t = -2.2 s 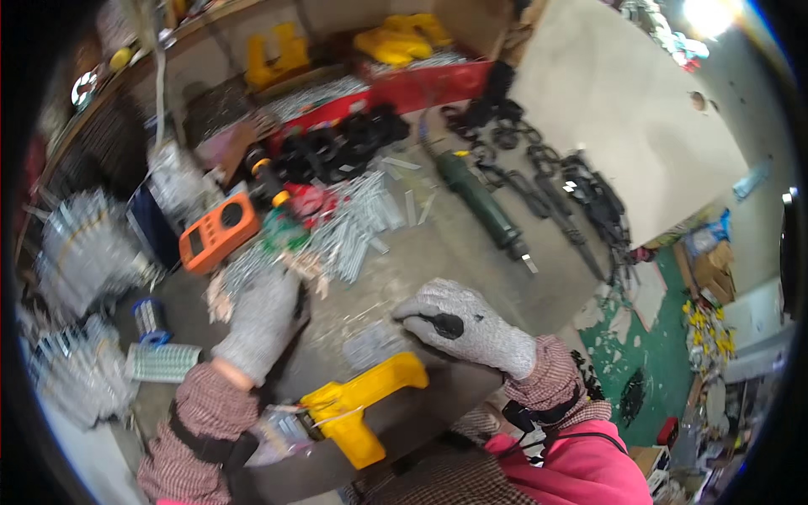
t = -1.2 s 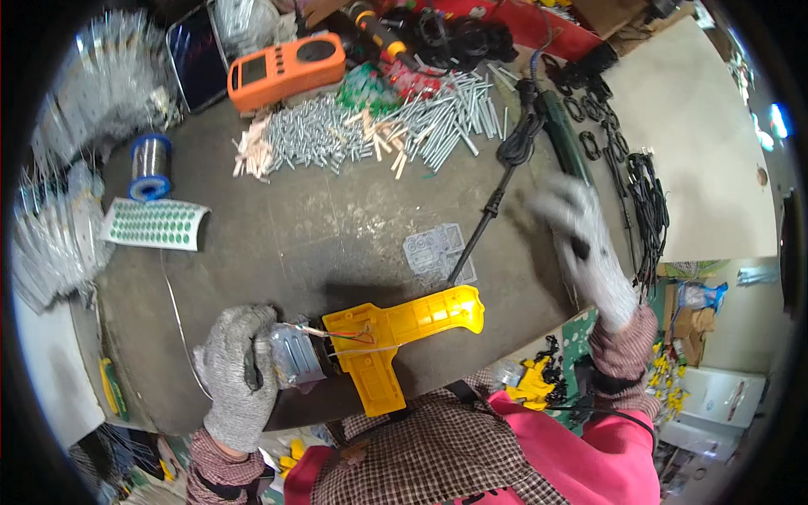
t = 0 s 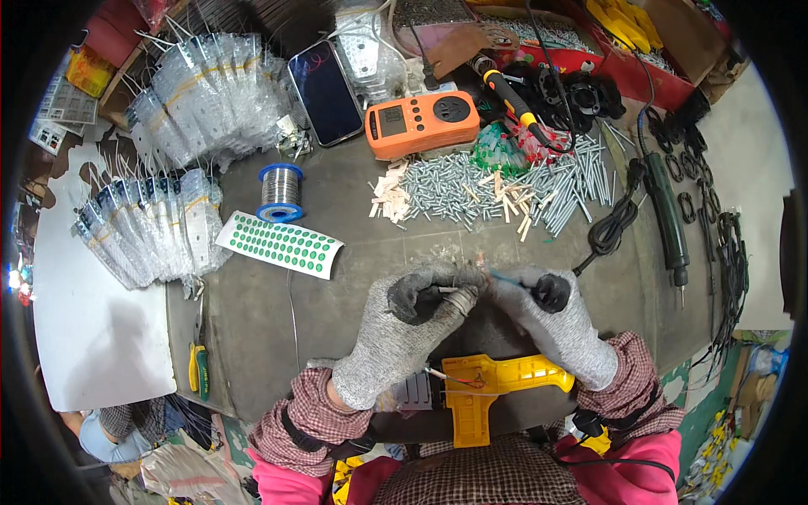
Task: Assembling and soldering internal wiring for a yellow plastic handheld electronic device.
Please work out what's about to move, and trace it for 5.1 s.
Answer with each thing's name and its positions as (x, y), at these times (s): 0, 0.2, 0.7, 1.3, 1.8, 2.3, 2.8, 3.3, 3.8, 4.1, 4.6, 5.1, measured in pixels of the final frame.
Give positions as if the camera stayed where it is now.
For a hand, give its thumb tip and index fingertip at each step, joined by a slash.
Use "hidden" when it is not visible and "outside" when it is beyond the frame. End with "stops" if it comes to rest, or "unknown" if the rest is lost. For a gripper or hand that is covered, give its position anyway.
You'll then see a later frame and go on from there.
bundled black power cord: (610, 230) (611, 231) (606, 233) (609, 230) (610, 229) (608, 228) (604, 237) (588, 266) (570, 308) (573, 308) (548, 323) (562, 310)
small beige insulating sleeve: (448, 289) (451, 290) (442, 295) (441, 295) (446, 302) (459, 298) (471, 295) hidden hidden hidden hidden hidden
left hand: (468, 301)/(472, 281) (468, 303)/(473, 283) (463, 307)/(466, 290) (451, 309)/(453, 281) (456, 316)/(459, 292) (465, 318)/(466, 298) (457, 314)/(460, 291) (417, 287)/(410, 286) (446, 332)/(432, 321) (464, 413)/(473, 389) (443, 373)/(443, 351) (447, 380)/(451, 360)
right hand: (492, 300)/(486, 291) (488, 301)/(480, 289) (498, 316)/(489, 301) (497, 311)/(488, 300) (498, 318)/(486, 301) (491, 312)/(486, 301) (506, 311)/(503, 301) (498, 326)/(487, 320) (482, 350)/(478, 350) (471, 348)/(475, 361) (460, 380)/(463, 371) (481, 341)/(467, 338)

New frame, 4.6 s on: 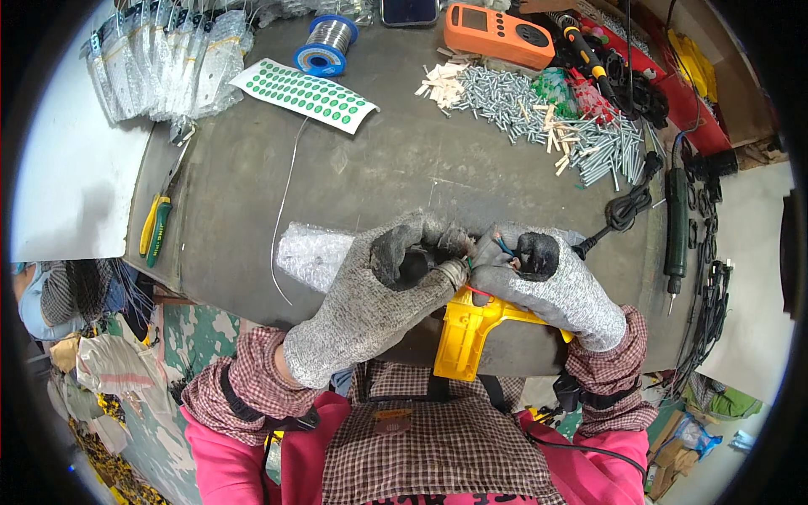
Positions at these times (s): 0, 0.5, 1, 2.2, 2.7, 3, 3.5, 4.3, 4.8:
bundled black power cord: (624, 210) (626, 211) (626, 211) (621, 205) (624, 203) (630, 203) (625, 198) (653, 203) (650, 205)
left hand: (453, 274)/(458, 248) (459, 281)/(469, 258) (467, 264)/(467, 240) (486, 290)/(503, 225) (476, 289)/(490, 213) (468, 285)/(497, 213) (466, 283)/(506, 231) (458, 269)/(473, 240) (487, 232)/(485, 217)
right hand: (475, 283)/(474, 278) (508, 246)/(487, 244) (489, 266)/(485, 249) (497, 287)/(490, 269) (500, 288)/(496, 253) (496, 283)/(494, 261) (488, 288)/(489, 266) (539, 270)/(520, 243) (506, 260)/(506, 247)

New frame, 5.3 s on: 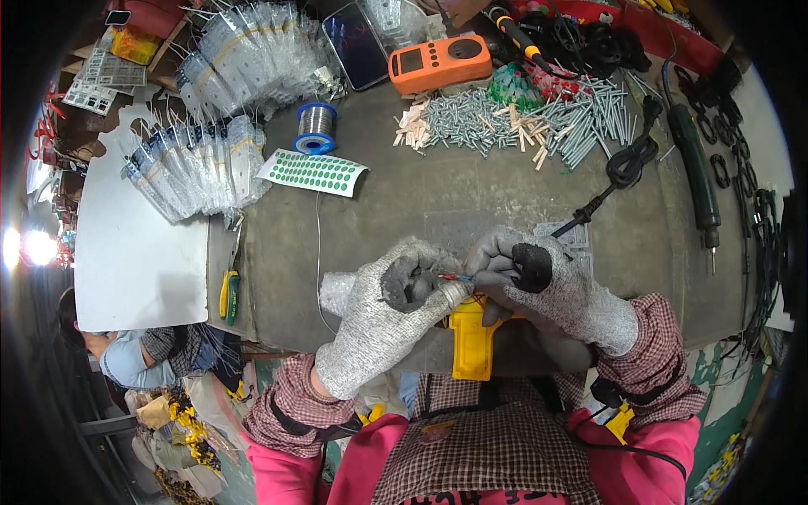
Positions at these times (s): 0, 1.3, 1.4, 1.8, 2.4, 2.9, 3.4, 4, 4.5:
left hand: (455, 291)/(445, 274) (453, 298)/(440, 301) (454, 305)/(445, 311) (451, 288)/(440, 315) (405, 157)/(412, 139) (392, 173)/(398, 148) (440, 277)/(443, 254) (462, 282)/(467, 264) (471, 251)/(460, 236)
right hand: (478, 278)/(475, 274) (476, 291)/(472, 287) (474, 291)/(471, 288) (478, 280)/(475, 277) (477, 282)/(476, 268) (479, 280)/(474, 271) (478, 277)/(473, 268) (489, 285)/(471, 254) (487, 269)/(484, 262)

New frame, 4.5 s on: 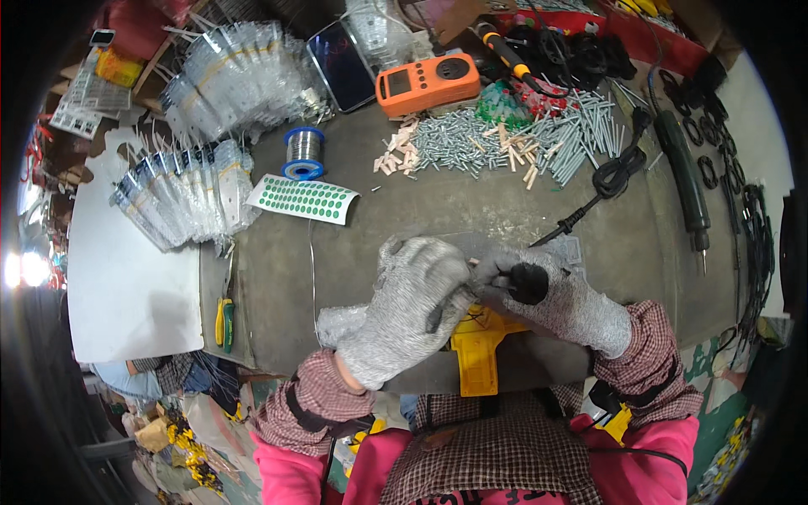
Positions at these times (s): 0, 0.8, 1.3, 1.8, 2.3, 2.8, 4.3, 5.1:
small metal thermostat with probe wire: hidden hidden (224, 237) (498, 298) (566, 404) hidden (510, 410) (514, 413)
left hand: (467, 279)/(455, 264) (229, 180)/(228, 172) (224, 247)/(208, 237) (484, 339)/(467, 286) (380, 421)/(412, 416) (456, 401)/(456, 326) (390, 345)/(406, 308) (393, 343)/(405, 309)
right hand: (482, 295)/(479, 287) (513, 271)/(504, 253) (545, 257)/(524, 254) (525, 295)/(515, 235) (550, 412)/(552, 388) (584, 375)/(571, 351) (538, 379)/(516, 350) (533, 373)/(511, 345)

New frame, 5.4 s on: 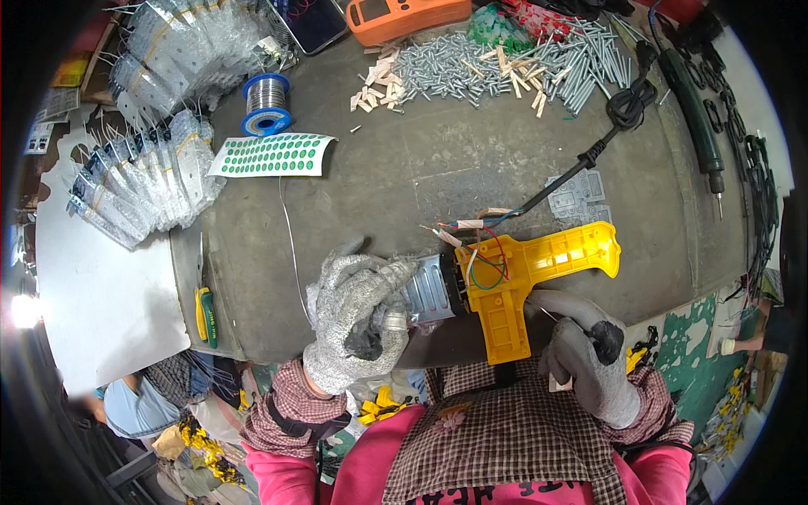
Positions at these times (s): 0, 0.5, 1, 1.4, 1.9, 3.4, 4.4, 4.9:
yellow device housing with bubble-wrapped metal plate: (487, 275) (487, 261) (497, 259) (490, 243) (483, 237) (477, 252) stops
small metal thermostat with probe wire: (559, 381) (565, 356) (569, 331) (571, 313) hidden (501, 315) stops
black and orange soldering iron: hidden hidden hidden hidden hidden outside (628, 224) (627, 225)
strand of solder wire: (293, 246) (293, 246) (293, 246) (293, 246) (293, 246) (314, 225) (330, 225) (334, 225)
left hand: (399, 313)/(411, 268) (446, 321)/(438, 240) (448, 322)/(447, 248) (492, 351)/(519, 306) (497, 343)/(511, 270) (409, 265)/(410, 247) (429, 260)/(440, 218) (453, 267)/(455, 208)
right hand: (561, 330)/(534, 298) (528, 319)/(501, 271) (525, 310)/(494, 274) (562, 329)/(590, 276) (518, 339)/(494, 321) outside (678, 234)/(663, 186) (672, 233)/(664, 195)

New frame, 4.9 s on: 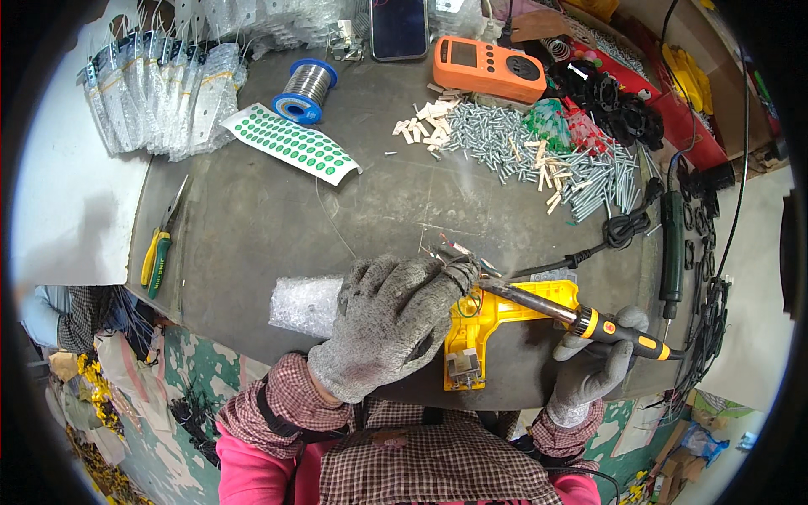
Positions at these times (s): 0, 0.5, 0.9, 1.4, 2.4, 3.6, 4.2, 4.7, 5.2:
black and orange soldering iron: (586, 323) (589, 317) (560, 308) (562, 306) (582, 317) (572, 312) (567, 313) (563, 317) (561, 317)
strand of solder wire: (336, 232) (303, 225) (304, 229) (303, 229) (346, 270) hidden (339, 252) stops
left hand: (434, 314)/(465, 267) (384, 273)/(397, 242) (397, 275)/(412, 237) (392, 274)/(406, 235) (411, 362)/(452, 341) (388, 273)/(381, 267) (425, 348)/(451, 332) (424, 338)/(461, 319) (420, 344)/(461, 325)
right hand: (622, 340)/(625, 309) (629, 338)/(616, 314) (603, 337)/(601, 294) (608, 329)/(603, 291) (630, 301)/(601, 297) (625, 292)/(597, 292) (611, 294)/(591, 287) (608, 300)/(591, 289) (606, 296)/(586, 288)

